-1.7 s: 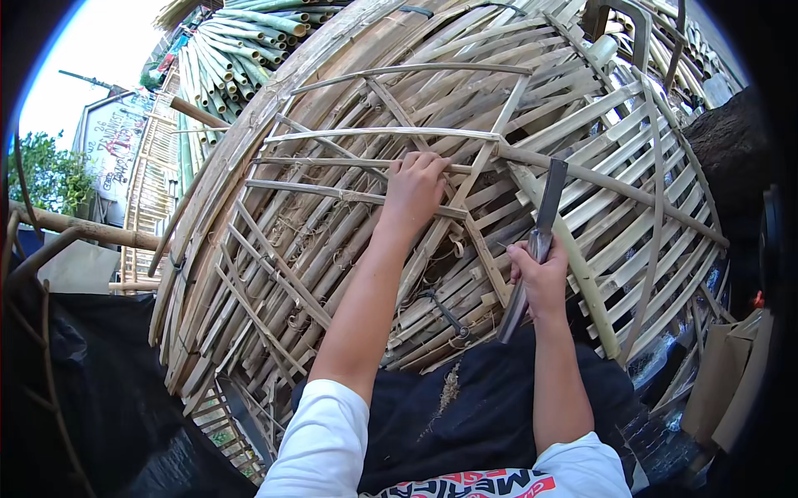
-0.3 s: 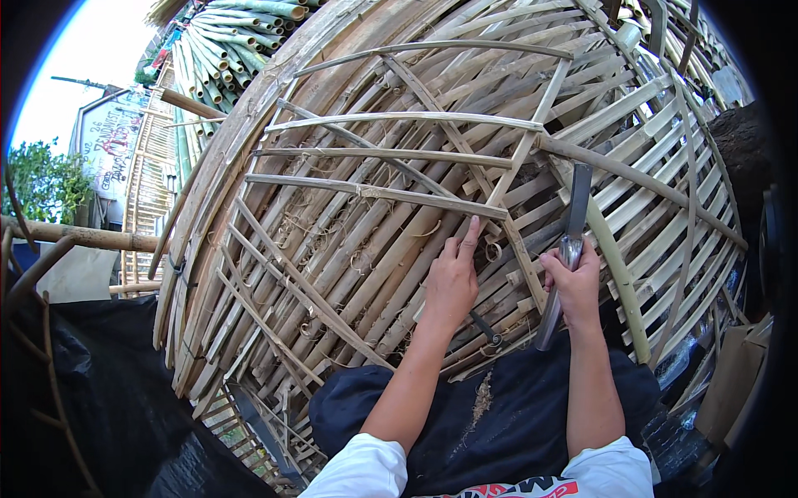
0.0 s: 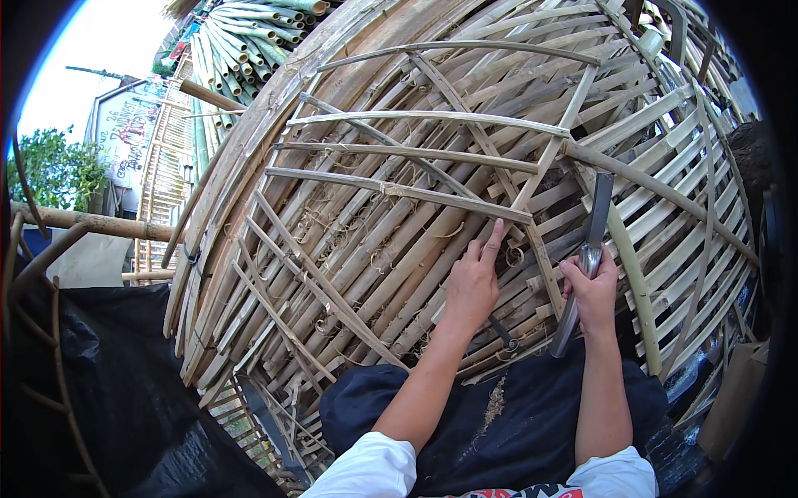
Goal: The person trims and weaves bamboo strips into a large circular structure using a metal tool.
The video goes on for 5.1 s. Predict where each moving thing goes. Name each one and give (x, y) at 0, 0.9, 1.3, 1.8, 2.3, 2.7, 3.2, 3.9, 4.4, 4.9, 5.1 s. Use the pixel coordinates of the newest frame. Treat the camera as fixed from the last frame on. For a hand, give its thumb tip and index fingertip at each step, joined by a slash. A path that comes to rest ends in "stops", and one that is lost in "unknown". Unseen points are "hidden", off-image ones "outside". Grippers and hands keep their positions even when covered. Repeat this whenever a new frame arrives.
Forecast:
metal-handled cleaver knife: (590, 258) (589, 258) (587, 259) (554, 213) (550, 204) (548, 202) (547, 203) (585, 213) (567, 265) (555, 286) (565, 293)
left hand: (488, 269)/(499, 220) (492, 270)/(498, 219) (492, 267)/(496, 218) (493, 267)/(501, 217) (504, 267)/(484, 225) (523, 225)/(516, 211) (522, 222)/(519, 213) (517, 214)/(510, 217) (515, 217)/(509, 217) (518, 215)/(508, 218) (521, 214)/(510, 217)
right hand: (563, 260)/(578, 253) (563, 261)/(577, 255) (560, 260)/(575, 253) (526, 221)/(540, 214) (523, 215)/(537, 205) (522, 216)/(535, 203) (521, 216)/(536, 204) (570, 228)/(578, 208) (569, 281)/(576, 252) (545, 300)/(572, 262) (560, 307)/(561, 279)

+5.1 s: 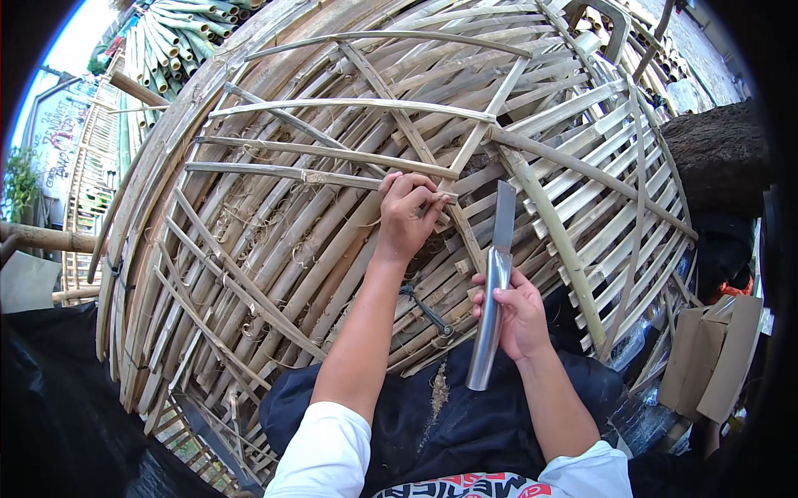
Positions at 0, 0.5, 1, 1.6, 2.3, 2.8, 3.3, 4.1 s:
metal-handled cleaver knife: (496, 274) (494, 265) (491, 269) (491, 269) (492, 267) (492, 268) (492, 269) (481, 257)
right hand: (493, 287)/(491, 261) (500, 272)/(489, 244) (483, 300)/(481, 267) (486, 304)/(482, 262) (486, 307)/(485, 268) (486, 308)/(485, 268) (484, 309)/(484, 267) (475, 277)/(475, 255)

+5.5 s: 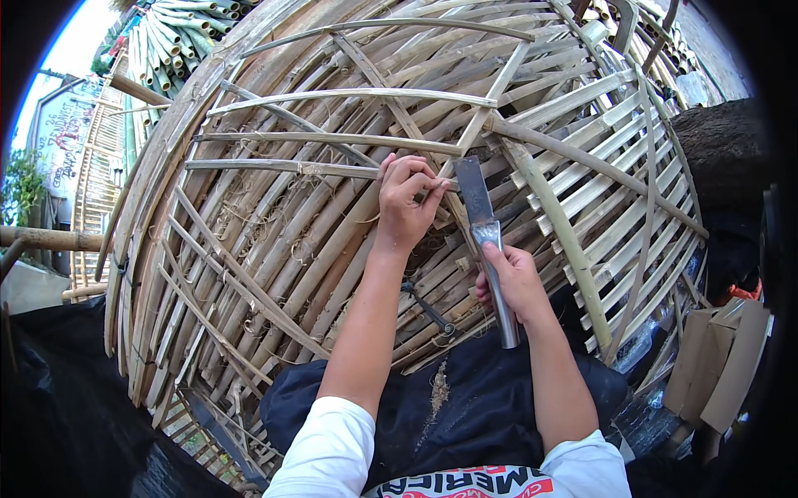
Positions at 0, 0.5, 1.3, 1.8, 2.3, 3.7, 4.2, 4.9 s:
metal-handled cleaver knife: (487, 244) (484, 244) (492, 243) (480, 245) (478, 249) (513, 230) (525, 242) (488, 249)
left hand: (444, 183)/(435, 186) (445, 185)/(435, 187) (449, 183)/(439, 186) (447, 183)/(438, 186) (447, 184)/(436, 186) (459, 178)/(447, 183) (442, 171)/(427, 178) (444, 174)/(428, 178)
right hand: (483, 245)/(479, 256) (482, 248)/(479, 264) (487, 250)/(478, 261) (475, 249)/(475, 265) (471, 247)/(475, 267) (490, 266)/(508, 233) (517, 261)/(505, 256) (487, 270)/(484, 267)

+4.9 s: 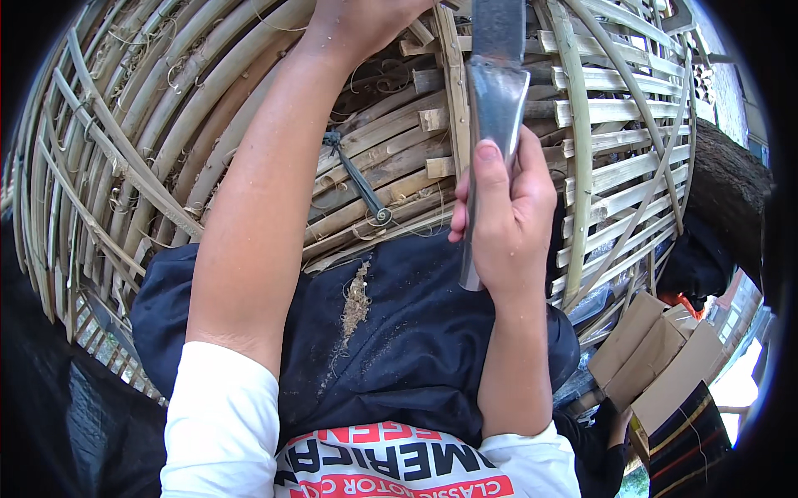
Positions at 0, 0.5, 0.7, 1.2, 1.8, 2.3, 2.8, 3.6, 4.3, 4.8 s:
metal-handled cleaver knife: (496, 106) (481, 88) (470, 91) (498, 73) (480, 81) (518, 73) (511, 78) (502, 68) (497, 77) (509, 85)
right hand: (491, 137)/(474, 134) (473, 132)/(459, 135) (467, 125)/(457, 136) (483, 109)/(464, 129) (480, 107)/(460, 130) (493, 103)/(469, 128) (495, 109)/(471, 127) (490, 101)/(476, 133) (476, 110)/(473, 130) (481, 134)/(504, 120)

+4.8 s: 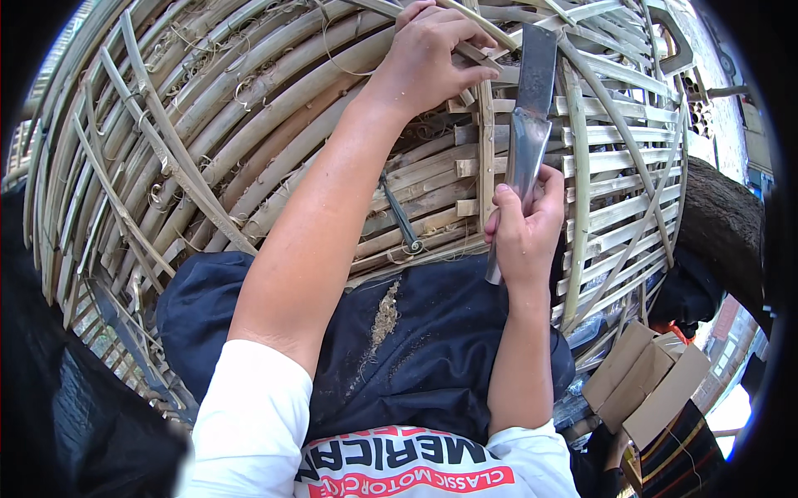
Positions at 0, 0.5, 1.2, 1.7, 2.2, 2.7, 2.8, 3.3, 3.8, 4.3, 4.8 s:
metal-handled cleaver knife: (527, 143) (504, 139) (527, 156) (553, 159) (535, 145) (552, 150) (522, 129) (520, 156) (504, 137) stops
thin greyish bamboo strip: (380, 6) outside outside outside outside outside outside outside stops
left hand: (494, 70)/(489, 46) (458, 11)/outside (465, 12)/outside (473, 16)/outside (475, 15)/outside (472, 14)/outside (471, 16)/outside (454, 8)/outside (438, 3)/outside stops
right hand: (503, 182)/(521, 171) (490, 177)/(501, 161) (507, 202)/(523, 180) (522, 208)/(538, 181) (527, 183)/(537, 163) (533, 188)/(552, 158) (527, 169)/(548, 146) (521, 195)/(543, 171) (506, 172)/(531, 162) (500, 164)/(525, 155) (503, 162)/(529, 161)

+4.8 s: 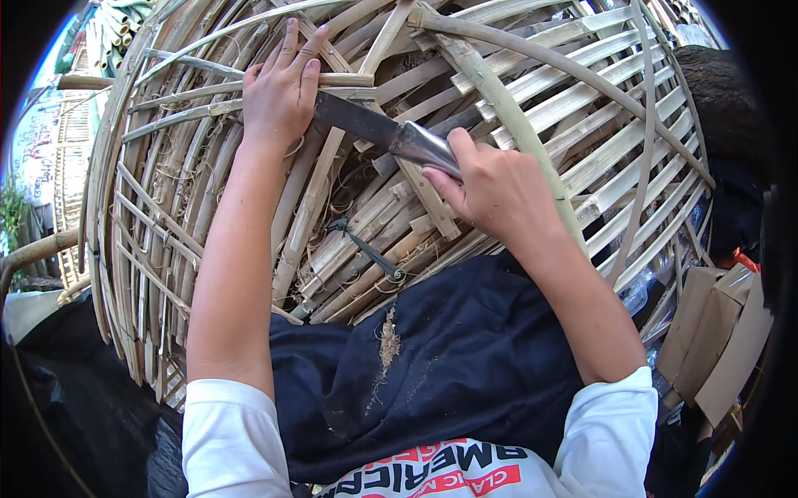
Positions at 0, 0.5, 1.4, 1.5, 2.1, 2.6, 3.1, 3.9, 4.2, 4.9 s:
metal-handled cleaver knife: (418, 144) (397, 164) (441, 134) (442, 127) (439, 135) (470, 111) (462, 115) (435, 149) (459, 148) (468, 141)
thin greyish bamboo strip: (222, 108) (221, 106) (223, 104) (220, 104) (221, 104) (219, 104) (219, 108) (226, 106) (241, 97) (244, 90)
left hand: (313, 61)/(327, 27) (316, 58)/(330, 24) (316, 58)/(333, 24) (313, 58)/(328, 23) (316, 58)/(329, 24) (336, 75)/(322, 32) (373, 109)/(322, 76) (352, 94)/(338, 67) (381, 94)/(351, 56) (387, 89)/(353, 57)
right hand: (428, 170)/(462, 154) (412, 192)/(450, 169) (464, 154)/(481, 133) (467, 147)/(487, 132) (460, 159)/(484, 141) (472, 146)/(494, 126) (468, 151)/(488, 144) (457, 191)/(459, 135) (466, 186)/(465, 125) (476, 183)/(479, 123)

